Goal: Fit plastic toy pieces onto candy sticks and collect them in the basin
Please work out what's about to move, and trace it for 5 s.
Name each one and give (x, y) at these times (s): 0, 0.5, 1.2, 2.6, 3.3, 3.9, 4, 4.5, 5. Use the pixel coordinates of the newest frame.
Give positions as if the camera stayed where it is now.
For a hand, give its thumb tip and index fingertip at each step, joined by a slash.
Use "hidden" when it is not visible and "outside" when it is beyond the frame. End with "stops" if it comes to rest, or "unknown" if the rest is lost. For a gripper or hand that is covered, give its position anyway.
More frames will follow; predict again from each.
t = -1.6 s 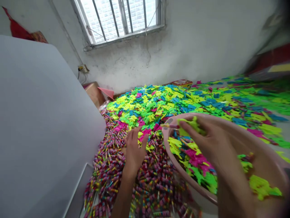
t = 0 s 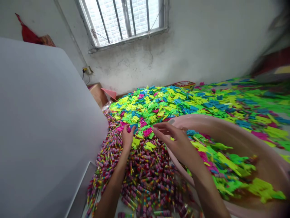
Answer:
blue plastic toy piece: (133, 127) (137, 122) (147, 128) (145, 129) (146, 129) (145, 129) (145, 129) (144, 130) (141, 134)
magenta plastic toy piece: (129, 129) (138, 131) (143, 143) (151, 140) (152, 140) (152, 140) (152, 140) (152, 142) (150, 148)
yellow plastic toy piece: hidden hidden (139, 135) (149, 141) (150, 141) (150, 141) (150, 142) (151, 145) (154, 155)
striped candy stick: hidden hidden hidden (124, 141) (129, 143) (135, 146) (135, 147) (135, 143) (127, 136)
left hand: (132, 125)/(130, 124) (133, 122)/(136, 121) (123, 135)/(119, 133) (120, 131)/(122, 131) unknown
right hand: (154, 129)/(152, 128) (146, 126)/(149, 120) (143, 129)/(147, 130) (147, 127)/(148, 132) stops

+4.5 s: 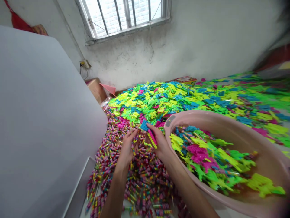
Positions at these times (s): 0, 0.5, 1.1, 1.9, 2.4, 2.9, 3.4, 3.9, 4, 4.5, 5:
blue plastic toy piece: (144, 126) (141, 130) (144, 133) (145, 134) (145, 135) (145, 134) (145, 135) (142, 138) (141, 139) (141, 136) (148, 135)
magenta plastic toy piece: (153, 138) (151, 144) (156, 148) (156, 149) (157, 151) (156, 150) (156, 152) (153, 155) (152, 155) (150, 152) (159, 147)
yellow plastic toy piece: (151, 141) (154, 152) (163, 158) (164, 159) (165, 160) (164, 160) (164, 162) (161, 165) (158, 166) (156, 163) (167, 158)
striped candy stick: (135, 139) (127, 132) (125, 133) (128, 132) (128, 134) (126, 131) (128, 131) (125, 134) (123, 134) (125, 134) hidden
left hand: (139, 130)/(138, 131) (127, 126)/(126, 127) (131, 129)/(134, 127) (134, 132)/(133, 129) (136, 134)/(131, 130) (129, 130)/(129, 130) (132, 132)/(131, 130) (130, 136)/(130, 135) (128, 136)/(128, 136) (131, 136)/(130, 136) (146, 145)/(138, 137)
right hand: (146, 123)/(147, 128) (138, 133)/(138, 130) (141, 134)/(143, 138) (142, 134)/(146, 140) (142, 135)/(146, 141) (141, 134)/(146, 140) (141, 135)/(144, 141) (138, 138)/(140, 142) (136, 138)/(140, 144) (137, 134)/(147, 142) (144, 133)/(153, 142)

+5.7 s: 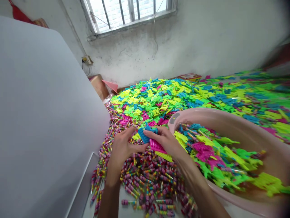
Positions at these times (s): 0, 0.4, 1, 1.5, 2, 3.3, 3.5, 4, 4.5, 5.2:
blue plastic toy piece: (147, 133) (151, 129) (189, 118) (239, 153) stops
magenta plastic toy piece: (157, 145) (162, 142) (194, 134) (186, 128) (154, 125) (152, 131) (149, 131) (148, 130) (154, 133) (157, 129)
yellow plastic toy piece: (164, 156) (168, 154) (199, 145) (183, 137) (156, 141) (156, 148) (152, 147) (151, 145) (164, 149) (165, 145)
striped candy stick: hidden hidden (130, 128) (140, 127) (134, 125) (137, 130) (136, 128) (136, 127) hidden hidden
left hand: (146, 142)/(137, 138) (149, 138)/(143, 135) (134, 131)/(132, 127) (144, 128)/(143, 125) (143, 129)/(136, 124) (138, 132)/(143, 127) (136, 132)/(140, 127) (137, 131)/(142, 127) (156, 139)/(146, 131) (154, 135)/(149, 132)
right hand: (143, 131)/(150, 139) (149, 126)/(153, 134) (183, 114)/(186, 124) (186, 112)/(187, 121) (151, 125)/(150, 119) (147, 127)/(149, 130) (144, 127)/(146, 130) (145, 125)/(147, 128) (148, 126)/(159, 135) (153, 122)/(163, 132)

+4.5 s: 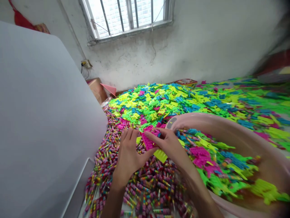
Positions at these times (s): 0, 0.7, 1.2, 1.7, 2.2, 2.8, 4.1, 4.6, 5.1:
magenta plastic toy piece: (150, 138) (154, 134) (191, 137) hidden hidden hidden hidden hidden hidden
yellow plastic toy piece: (160, 155) (162, 151) (225, 127) (162, 128) (154, 133) (151, 135) (150, 141) (148, 141) (150, 139)
striped candy stick: hidden hidden hidden hidden (135, 140) (134, 134) (137, 135) (135, 136) hidden
left hand: (153, 145)/(143, 137) (151, 140)/(146, 137) (134, 147)/(130, 145) (133, 149)/(132, 149) (134, 141)/(133, 144) (138, 138)/(137, 134) (136, 139)/(139, 132) (136, 140)/(140, 135) (149, 144)/(142, 134)
right hand: (145, 132)/(156, 140) (150, 127)/(159, 138) (212, 122)/(202, 118) (160, 126)/(161, 120) (154, 127)/(154, 123) (147, 133)/(145, 131) (146, 136)/(151, 141) (144, 136)/(147, 140) (146, 131)/(148, 136)

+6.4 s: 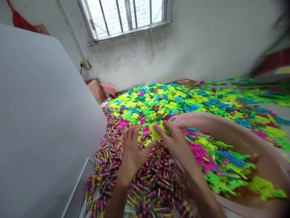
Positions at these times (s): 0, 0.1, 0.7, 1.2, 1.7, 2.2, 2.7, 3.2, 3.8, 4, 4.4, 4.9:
yellow plastic toy piece: (158, 131) (171, 128) hidden hidden hidden hidden hidden hidden hidden hidden hidden hidden
yellow plastic toy piece: hidden (138, 140) (136, 141) (144, 133) (151, 127) (148, 133) (149, 133) (147, 137) (150, 135) (147, 139) (150, 141) (151, 143)
striped candy stick: (144, 133) (154, 130) hidden hidden hidden hidden hidden hidden hidden hidden hidden hidden
striped candy stick: hidden hidden hidden hidden (138, 141) (131, 132) (133, 135) (133, 135) (134, 133) (134, 132) (135, 133) (136, 135)
left hand: (150, 139)/(143, 129) (144, 135)/(139, 126) (139, 140)/(138, 138) (135, 129)/(138, 127) (143, 140)/(141, 141) (134, 132)/(135, 128) (138, 135)/(138, 133) (137, 135)/(140, 131) (137, 134)/(139, 132) (134, 132)/(137, 129) (137, 133)/(139, 132) (138, 134)/(141, 134)
right hand: (155, 124)/(158, 131) (166, 122)/(169, 129) (172, 121)/(170, 122) (142, 135)/(141, 131) (150, 127)/(153, 137) (146, 133)/(144, 132) (147, 133)/(145, 129) (147, 139)/(145, 130) (146, 137)/(147, 141) (144, 143)/(144, 140) (145, 138)/(150, 145) (145, 139)/(156, 146)

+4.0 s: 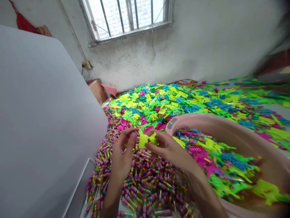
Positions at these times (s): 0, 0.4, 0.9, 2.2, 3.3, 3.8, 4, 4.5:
yellow plastic toy piece: (148, 140) (150, 142) (151, 144) (154, 142) (151, 145) (151, 147) (149, 147) (153, 141)
striped candy stick: (134, 133) (135, 134) (136, 136) (136, 139) (139, 139) hidden hidden hidden
left hand: (134, 133)/(137, 130) (137, 134)/(140, 133) (139, 135)/(141, 135) (143, 139)/(142, 135) (153, 155)/(144, 139) (152, 157)/(145, 142) (151, 158)/(144, 146) (152, 151)/(146, 137)
right hand: (145, 144)/(145, 141) (146, 139)/(150, 146) (146, 140)/(156, 147) (147, 139)/(152, 146) (146, 141)/(156, 148) (144, 142)/(154, 149) (143, 143)/(154, 149) (147, 136)/(154, 143)

